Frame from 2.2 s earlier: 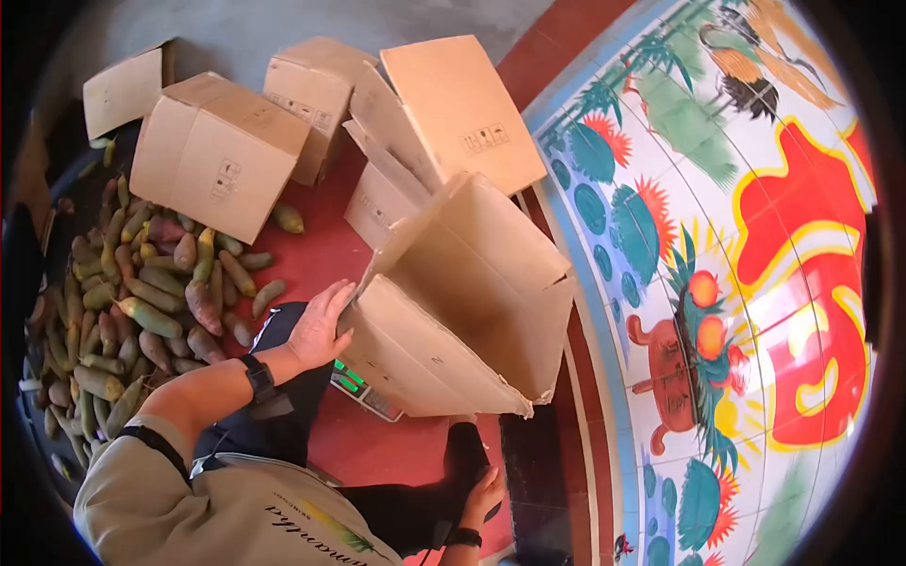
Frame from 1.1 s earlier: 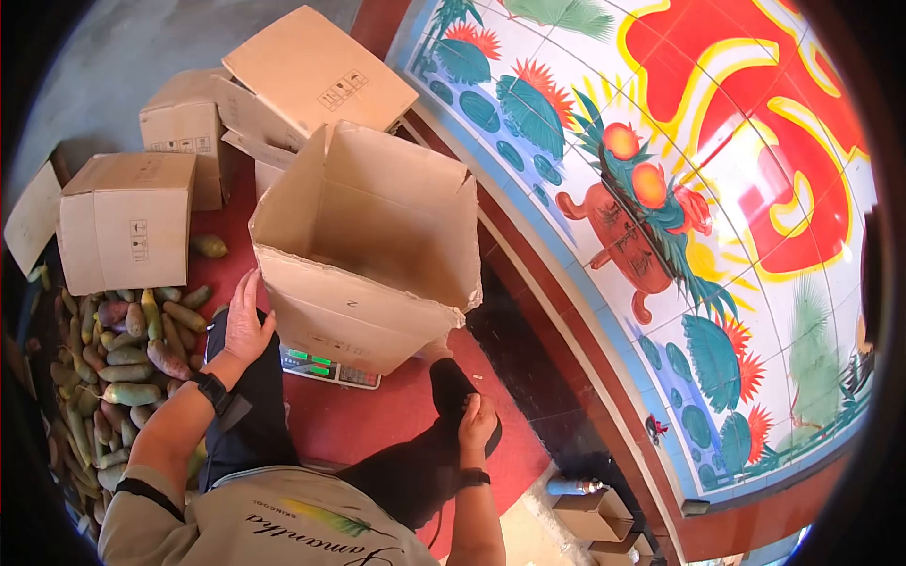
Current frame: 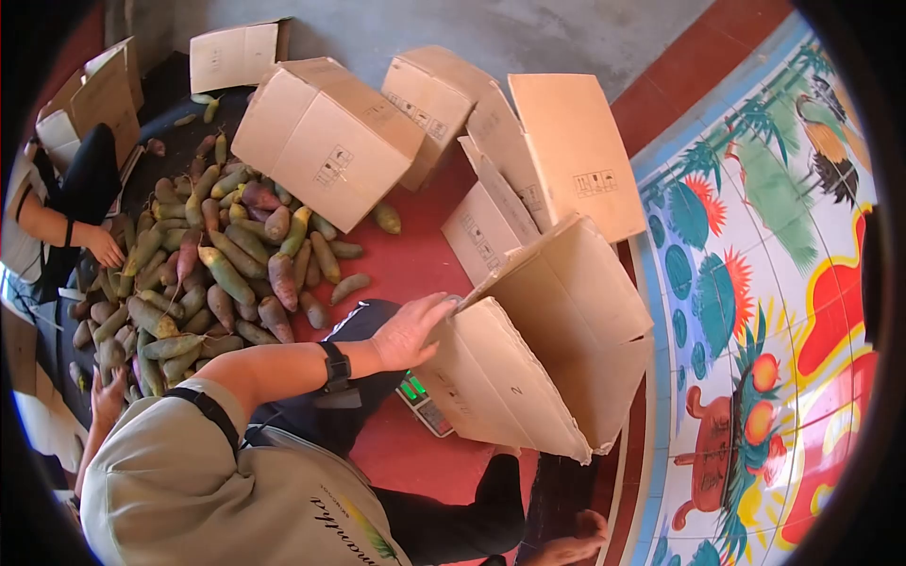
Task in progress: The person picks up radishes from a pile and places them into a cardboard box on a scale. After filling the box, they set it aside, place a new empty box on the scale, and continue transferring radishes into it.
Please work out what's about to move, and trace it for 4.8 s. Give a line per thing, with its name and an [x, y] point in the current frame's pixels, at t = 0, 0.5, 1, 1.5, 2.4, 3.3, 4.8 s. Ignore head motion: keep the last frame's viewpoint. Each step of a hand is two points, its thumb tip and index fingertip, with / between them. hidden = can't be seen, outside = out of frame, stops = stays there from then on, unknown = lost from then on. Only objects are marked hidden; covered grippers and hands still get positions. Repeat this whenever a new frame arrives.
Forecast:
left hand: [432, 342]/[452, 300] [433, 345]/[450, 300] [433, 346]/[450, 299] [418, 331]/[434, 288] [213, 325]/[210, 304] [222, 279]/[219, 288] [195, 305]/[193, 301]
right hand: [605, 542]/[590, 513] [514, 496]/[500, 495] stops

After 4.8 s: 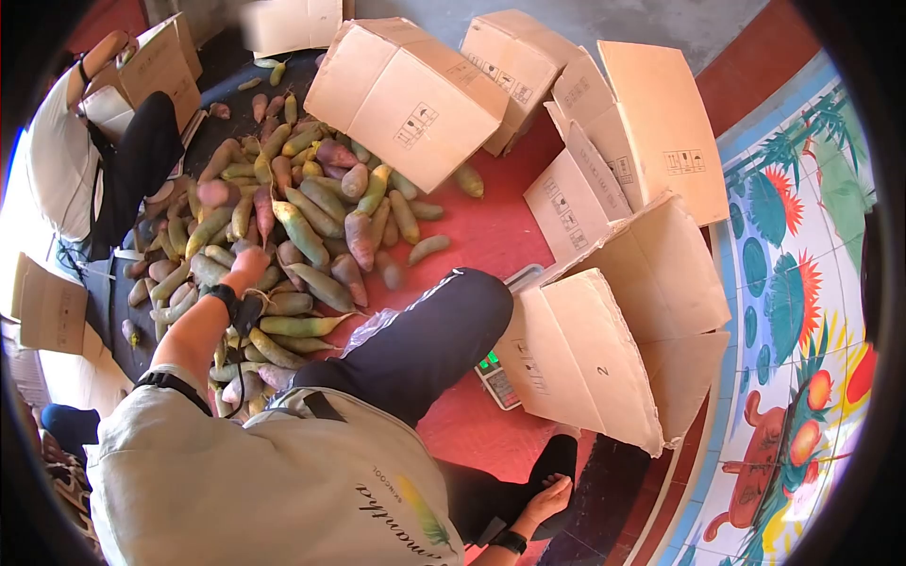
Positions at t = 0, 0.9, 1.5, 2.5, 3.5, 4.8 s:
yellow-green radish: hidden [247, 295] [427, 251] [551, 446] hidden hidden
left hand: [263, 261]/[261, 258] [258, 316]/[252, 290] [404, 268]/[431, 223] [509, 444]/[567, 426] [572, 314]/[617, 298] [433, 256]/[452, 229]
right hand: [569, 477]/[554, 477] [562, 475]/[553, 476] [579, 478]/[575, 477] [577, 470]/[582, 456] [665, 393]/[659, 395] [605, 497]/[615, 493]

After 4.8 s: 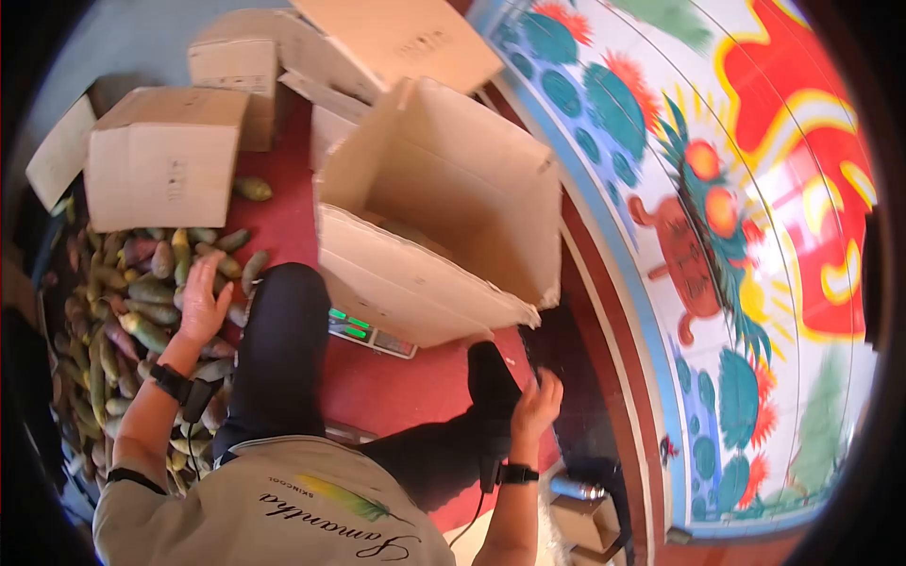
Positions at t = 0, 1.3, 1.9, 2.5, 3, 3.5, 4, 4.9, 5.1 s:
plump dark purple radish: hidden hidden hidden [211, 408] [213, 413] [219, 405] [200, 328] [363, 385] [397, 375]
left hand: [224, 286]/[220, 254] [228, 376]/[229, 358] [213, 343]/[201, 320] [123, 334]/[99, 323] [216, 407]/[207, 393] [220, 413]/[210, 391] [208, 332]/[197, 316] [350, 377]/[366, 361] [347, 361]/[371, 332]
right hand: [536, 381]/[543, 371] [513, 388]/[520, 385] [509, 388]/[515, 387] [513, 393]/[517, 388] [515, 392]/[520, 389] [515, 392]/[519, 389] [517, 395]/[519, 393] [380, 420]/[393, 363] [408, 413]/[436, 352]

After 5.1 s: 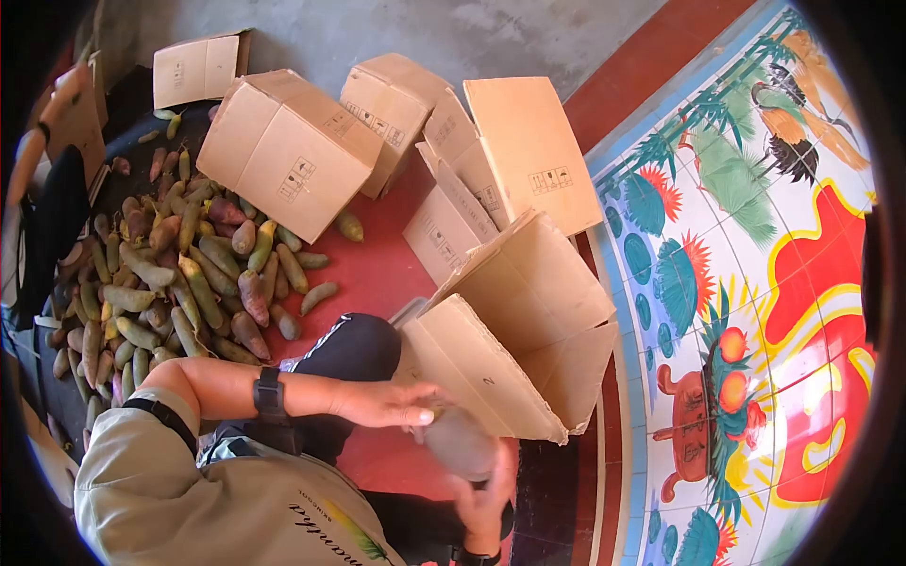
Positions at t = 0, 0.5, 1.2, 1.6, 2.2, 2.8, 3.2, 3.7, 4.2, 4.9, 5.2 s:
plump dark purple radish: [460, 443] [553, 385] hidden hidden hidden hidden hidden hidden hidden hidden hidden
left hand: [430, 418]/[447, 404] [414, 372]/[420, 320] [416, 367]/[417, 313] [411, 319]/[416, 274] [329, 318]/[335, 302] [233, 404]/[233, 396] [229, 413]/[222, 395] [207, 431]/[202, 426] [172, 292]/[182, 269] [246, 378]/[253, 365] [230, 357]/[235, 346]
right hand: [448, 475]/[493, 437] [556, 400]/[580, 389] [547, 397]/[551, 397] [573, 456]/[589, 447] [528, 466]/[534, 463] [517, 477]/[523, 474] [516, 487]/[521, 485] unknown

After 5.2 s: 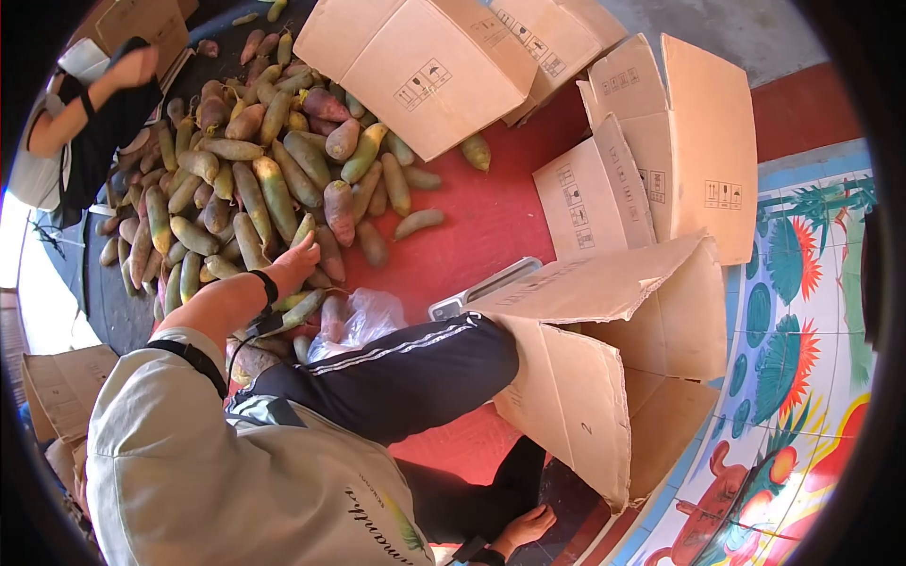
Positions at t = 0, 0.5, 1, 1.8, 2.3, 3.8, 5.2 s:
long green radish: [302, 238] [288, 224] [270, 141] [270, 141] [270, 141] hidden hidden
tapered pinkish-purple radish: [334, 317] [334, 317] [334, 317] [337, 304] [315, 257] [312, 179] [312, 179]
left hand: [296, 277]/[305, 264] [280, 227]/[294, 220] [318, 273]/[333, 263] [329, 315]/[341, 309] [320, 276]/[309, 250] [294, 260]/[308, 227] [275, 347]/[280, 325]

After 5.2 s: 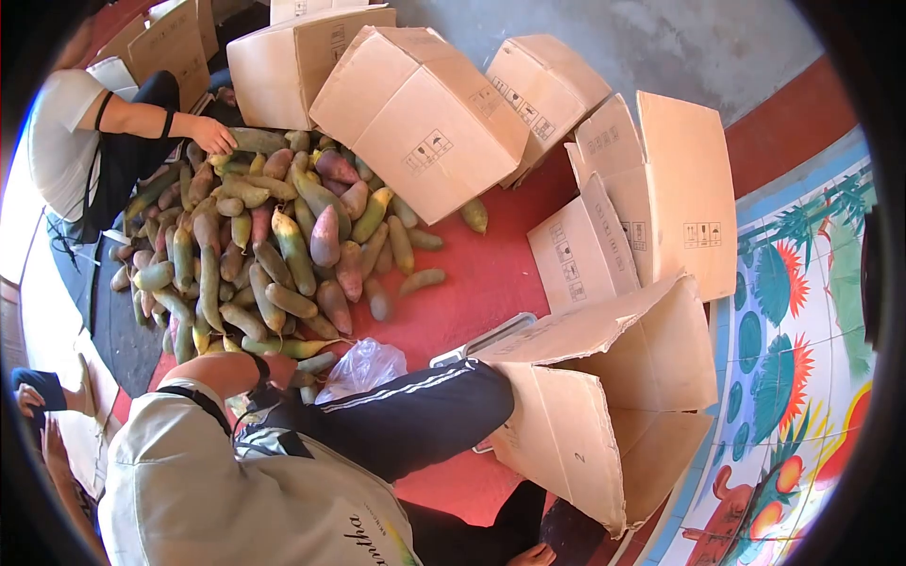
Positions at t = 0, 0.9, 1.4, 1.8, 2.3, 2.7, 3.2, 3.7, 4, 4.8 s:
left hand: [283, 389]/[288, 370] [292, 368]/[304, 364] [289, 385]/[301, 380] [322, 399]/[329, 387] [322, 397]/[321, 397] [316, 400]/[317, 397] [307, 386]/[307, 385] [348, 319]/[350, 322] [373, 317]/[376, 322] [528, 383]/[553, 333]
right hand: [544, 543]/[544, 546] [543, 547]/[542, 548] [542, 545]/[541, 547] [541, 546]/[540, 549] [542, 546]/[539, 548] [541, 547]/[539, 549] [541, 549]/[540, 549] [544, 549]/[543, 549] [551, 541]/[552, 541] [547, 490]/[563, 490]

